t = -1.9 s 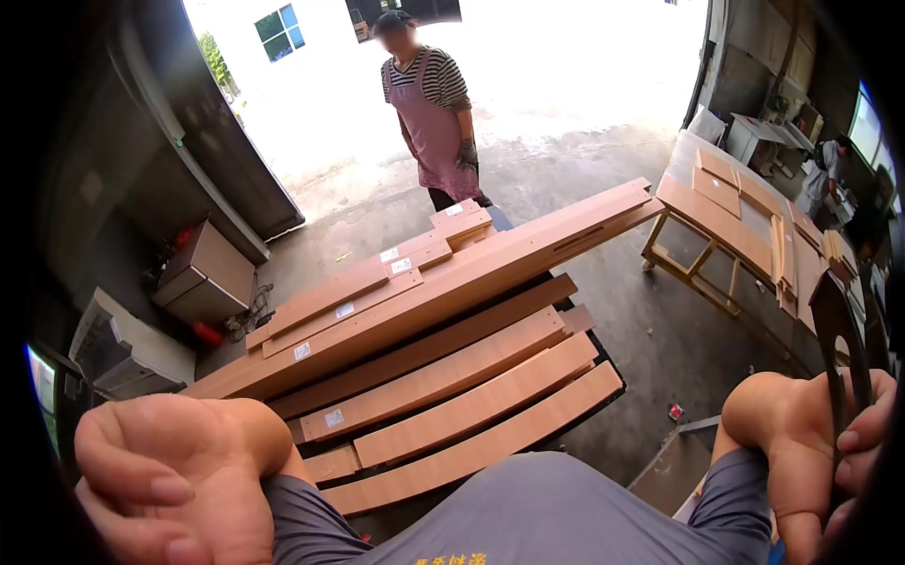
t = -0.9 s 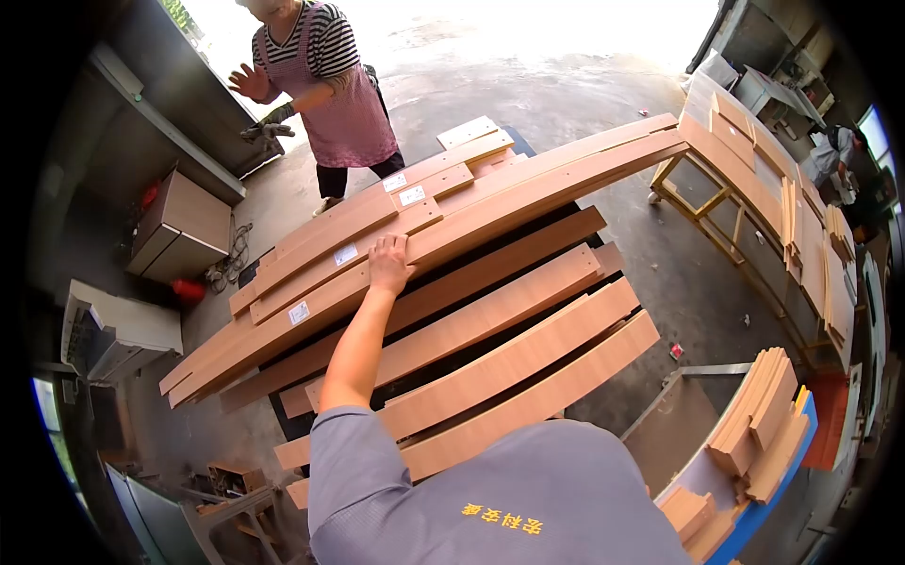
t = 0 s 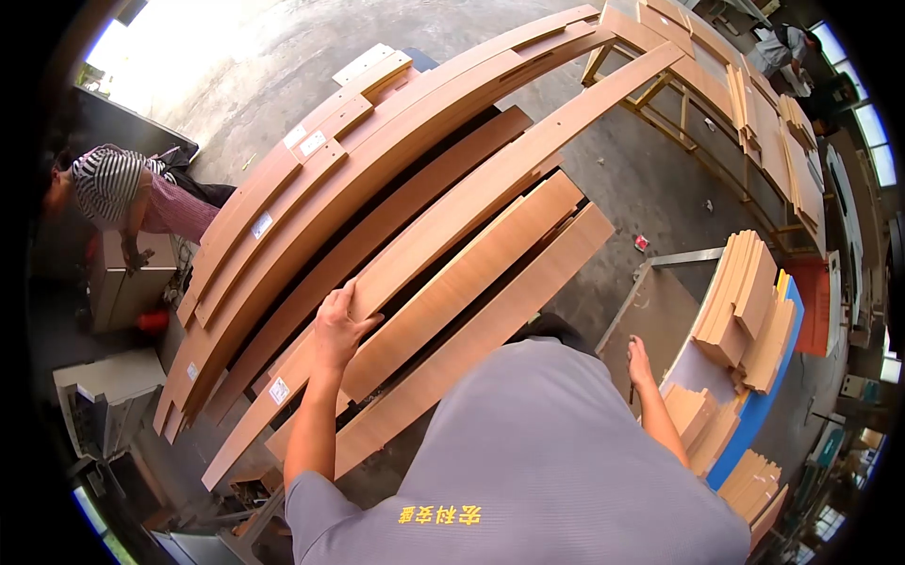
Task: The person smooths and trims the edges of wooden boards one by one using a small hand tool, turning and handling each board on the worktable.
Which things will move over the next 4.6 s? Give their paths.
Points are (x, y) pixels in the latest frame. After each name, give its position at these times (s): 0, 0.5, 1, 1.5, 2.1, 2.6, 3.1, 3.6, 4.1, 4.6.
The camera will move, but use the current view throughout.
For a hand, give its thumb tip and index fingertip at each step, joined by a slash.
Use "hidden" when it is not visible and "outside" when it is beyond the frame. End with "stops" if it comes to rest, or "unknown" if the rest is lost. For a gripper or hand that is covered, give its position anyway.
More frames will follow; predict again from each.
dark flat metal scraper: (631, 343) (629, 172) (604, 147) (559, 171) (606, 146) (557, 199) (394, 352) (407, 325) (446, 288) (310, 418)
long narrow wooden board: (424, 233) (490, 247) (490, 255) (471, 266) (470, 268) (448, 293) (416, 327) (425, 316) (419, 318) (344, 393)
left hand: (377, 314)/(353, 278) (421, 340)/(397, 302) (428, 335)/(403, 302) (433, 323)/(387, 296) (598, 208)/(582, 164) (381, 372)/(334, 372) (357, 402)/(315, 397) (298, 444)/(299, 446) (293, 451)/(296, 441) (253, 496)/(253, 483)
right hand: (631, 338)/(628, 334) (628, 183)/(624, 154) (607, 156)/(587, 140) (546, 194)/(536, 184) (610, 152)/(593, 132) (549, 220)/(523, 214) (381, 368)/(364, 363) (390, 339)/(381, 336) (437, 304)/(410, 294) (312, 428)/(296, 422)

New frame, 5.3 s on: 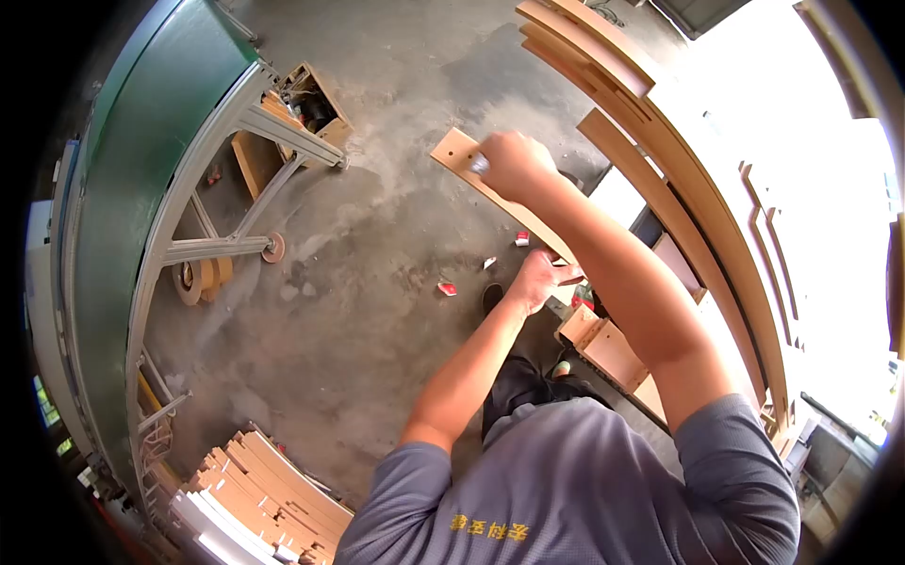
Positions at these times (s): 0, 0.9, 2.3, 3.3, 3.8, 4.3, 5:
dark flat metal scraper: (495, 167) (440, 153) (743, 446) (751, 489) (740, 478) (748, 468) (761, 472)
long narrow wooden board: (651, 332) (613, 294) (735, 422) (702, 418) (717, 419) (717, 406) (723, 427)
left hand: (577, 258)/(579, 241) (392, 139)/(440, 133) (716, 417)/(739, 397) (708, 418)/(737, 400) (723, 427)/(739, 418) (732, 426)/(745, 411) (726, 430)/(742, 417)
right hand: (502, 183)/(499, 166) (452, 163)/(452, 156) (736, 439)/(736, 436) (752, 487)/(753, 485) (747, 468)/(746, 466) (753, 461)/(751, 463) (758, 470)/(763, 466)

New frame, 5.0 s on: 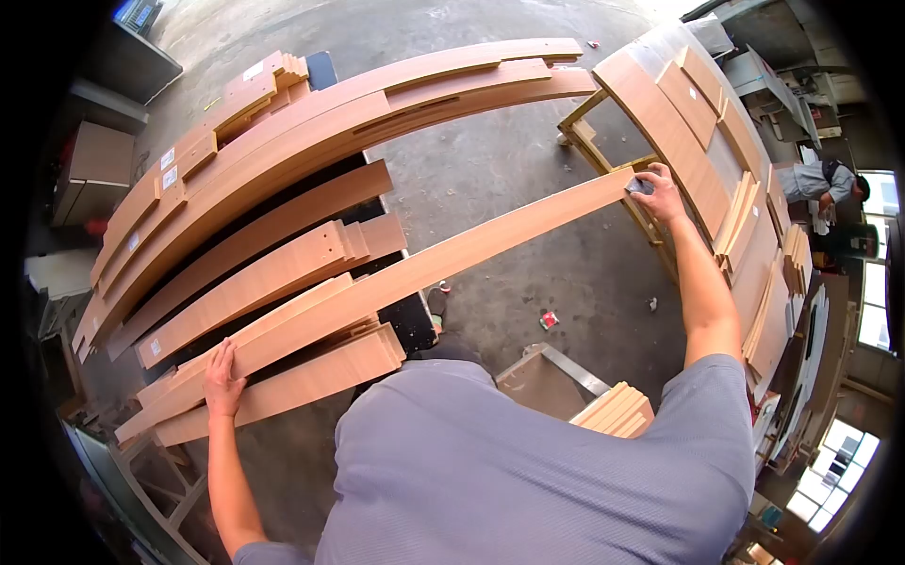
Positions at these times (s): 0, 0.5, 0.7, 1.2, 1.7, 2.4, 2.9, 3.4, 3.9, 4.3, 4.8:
dark flat metal scraper: (645, 185) (662, 172) (657, 166) (669, 202) (620, 204) (345, 293) (219, 342) (163, 371) (114, 389) (109, 408) (115, 412)
long narrow wooden board: (322, 318) (339, 310) (334, 316) (340, 317) (339, 314) (265, 340) (217, 356) (190, 359) (136, 398) (124, 411) (131, 407)
left hand: (240, 369)/(236, 334) (240, 372)/(235, 331) (239, 372)/(233, 330) (238, 369)/(234, 327) (240, 367)/(234, 326) (265, 363)/(240, 331) (196, 394)/(172, 374) (131, 411)/(138, 405) (134, 397)/(133, 391) (116, 405)/(120, 399) (115, 418)/(115, 401)
right hand: (633, 192)/(638, 172) (641, 173)/(635, 154) (634, 177)/(624, 156) (644, 204)/(640, 180) (591, 215)/(580, 190) (320, 316)/(304, 295) (209, 356)/(209, 349) (162, 379)/(160, 375) (119, 401)/(118, 395) (111, 413)/(106, 404) (115, 415)/(111, 406)

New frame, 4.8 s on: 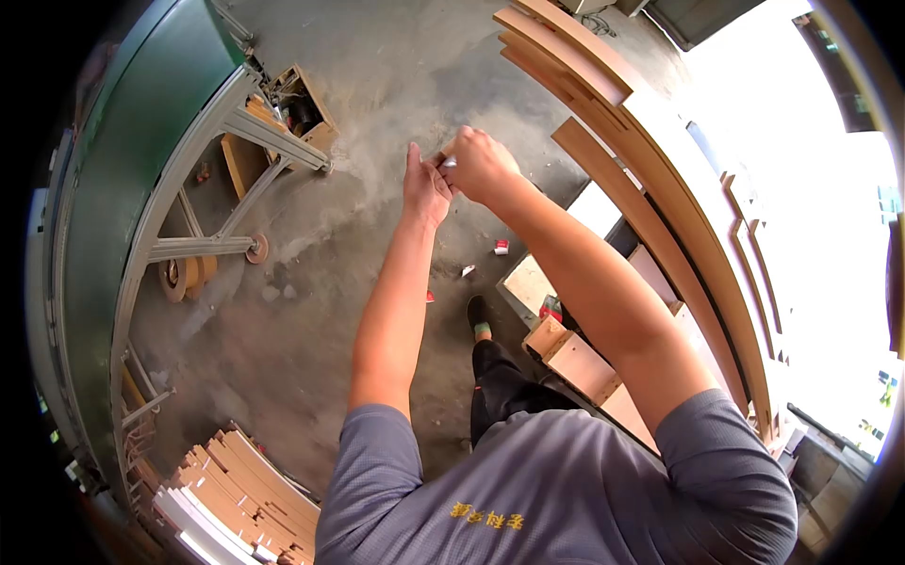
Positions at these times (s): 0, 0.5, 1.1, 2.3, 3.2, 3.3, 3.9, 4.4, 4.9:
dark flat metal scraper: (461, 164) (683, 360) (725, 467) (740, 491) (740, 483) (739, 483) (727, 500) (736, 489) (763, 476)
long narrow wooden board: (608, 308) (699, 409) (720, 448) (762, 514) (731, 536) (737, 530) (750, 516) (758, 491) (781, 483)
left hand: (409, 139)/(456, 141) (644, 272)/(646, 227) (691, 429)/(717, 415) (716, 486)/(731, 472) (722, 454)/(717, 451) (723, 457)/(721, 454) (716, 457)/(713, 451) (718, 450)/(712, 448) (746, 407)/(743, 405)
right hand: (457, 166)/(467, 146) (662, 356)/(664, 341) (722, 457)/(722, 453) (740, 488)/(746, 485) (738, 484)/(741, 477) (735, 485)/(739, 481) (724, 502)/(731, 492) (731, 491)/(740, 482) (757, 476)/(766, 467)

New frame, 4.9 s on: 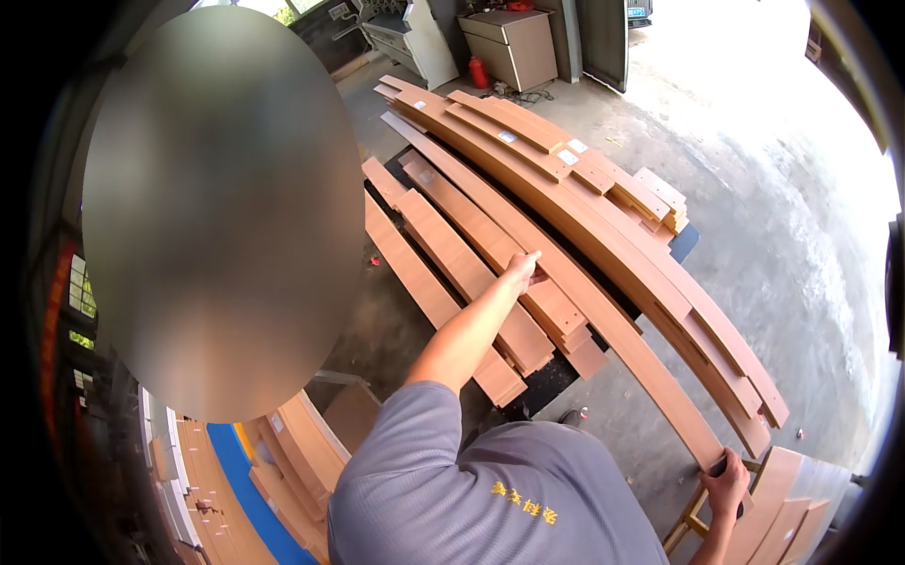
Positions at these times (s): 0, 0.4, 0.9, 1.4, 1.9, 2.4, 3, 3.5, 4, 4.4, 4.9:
dark flat metal scraper: (723, 473) (708, 441) (676, 365) (655, 371) (656, 400) (646, 435) (622, 480) outside (615, 528) (593, 475) (585, 468)
long narrow wooden board: (546, 254) (575, 282) (574, 240) stops
medium-length narrow wooden board: (512, 164) (512, 164) (545, 193) (529, 188) (523, 189) (503, 216) (423, 279) (441, 297) (460, 324) (466, 333) (442, 300)
left hand: (537, 244)/(544, 252) (554, 313)/(551, 317) (558, 353)/(561, 350) (620, 281)/(622, 289) (601, 254)/(595, 261) (541, 256)/(549, 257) (396, 244)/(403, 263) (435, 303)/(436, 265) (562, 508)/(593, 517) (464, 346)/(478, 311) unknown
right hand: (703, 473)/(724, 449) (697, 446)/(712, 426) (681, 328)/(690, 322) (667, 331)/(677, 324) (671, 348)/(671, 341) (642, 409)/(656, 396) (602, 476)/(611, 463) (599, 528)/(591, 534) (646, 501)/(644, 499) (588, 477)/(606, 459) (568, 454)/(576, 436)

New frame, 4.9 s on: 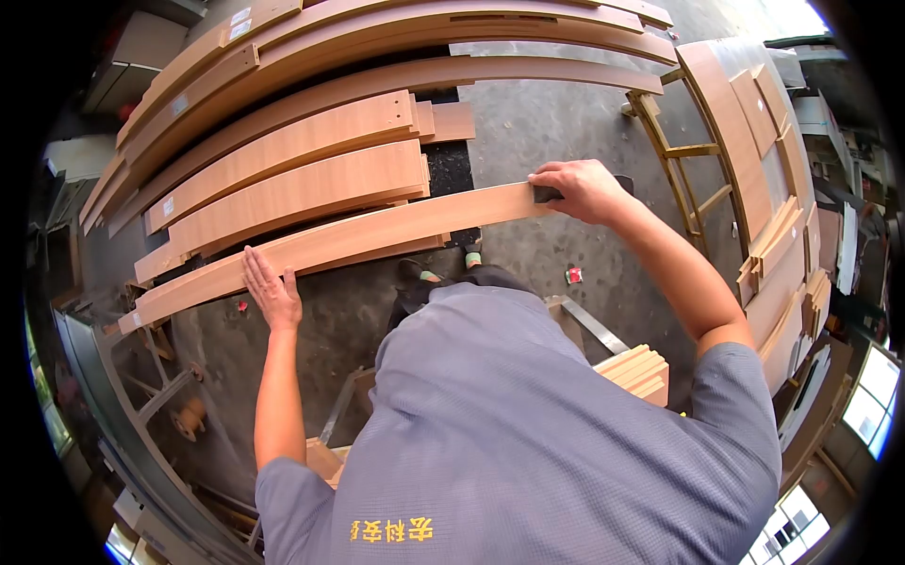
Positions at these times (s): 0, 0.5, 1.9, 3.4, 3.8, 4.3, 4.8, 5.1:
dark flat metal scraper: (581, 191) (487, 196) hidden (640, 212) (596, 233) (583, 216) (602, 215) (516, 218)
medium-length narrow wooden board: (293, 251) (248, 261) hidden (298, 250) (299, 249) (331, 241) (335, 242) (320, 251)
right hand: (553, 199)/(538, 178) (467, 214)/(444, 194) (128, 329)/(129, 322) (628, 217)/(640, 201) (569, 200)/(589, 193) (569, 218)/(582, 194) (569, 212)/(563, 181) (481, 224)/(468, 196)

